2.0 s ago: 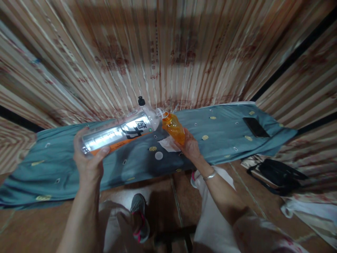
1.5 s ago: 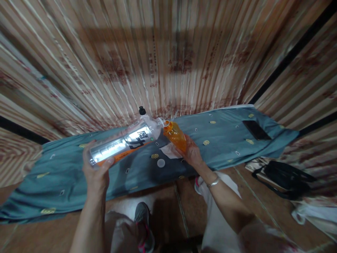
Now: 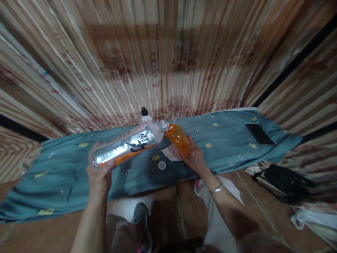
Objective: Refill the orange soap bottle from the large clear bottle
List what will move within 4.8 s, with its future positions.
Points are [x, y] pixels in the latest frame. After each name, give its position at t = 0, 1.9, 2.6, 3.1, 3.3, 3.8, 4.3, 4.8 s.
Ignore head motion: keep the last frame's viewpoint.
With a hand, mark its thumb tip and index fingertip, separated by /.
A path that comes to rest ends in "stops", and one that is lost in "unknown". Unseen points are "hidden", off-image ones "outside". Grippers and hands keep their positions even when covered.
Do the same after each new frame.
large clear bottle with silver label: [130, 146] [136, 140] [136, 140] [133, 142] [133, 142] [131, 142] stops
left hand: [116, 158]/[101, 144] [119, 153]/[112, 141] [123, 150]/[114, 138] [120, 152]/[108, 138] [120, 152]/[108, 138] [118, 153]/[108, 142] [118, 153]/[109, 142] [117, 152]/[103, 143]

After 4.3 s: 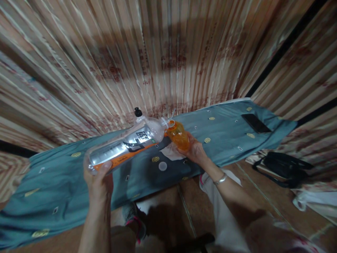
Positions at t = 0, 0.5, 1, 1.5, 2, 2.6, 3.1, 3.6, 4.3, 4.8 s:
large clear bottle with silver label: [126, 146] [125, 145] [124, 145] [122, 145] stops
left hand: [113, 159]/[102, 149] [112, 158]/[96, 150] [111, 157]/[96, 149] [110, 157]/[96, 149] [109, 157]/[95, 148] [109, 158]/[90, 148] [109, 158]/[89, 148] [108, 159]/[90, 149] [109, 158]/[92, 148] [110, 156]/[94, 149]

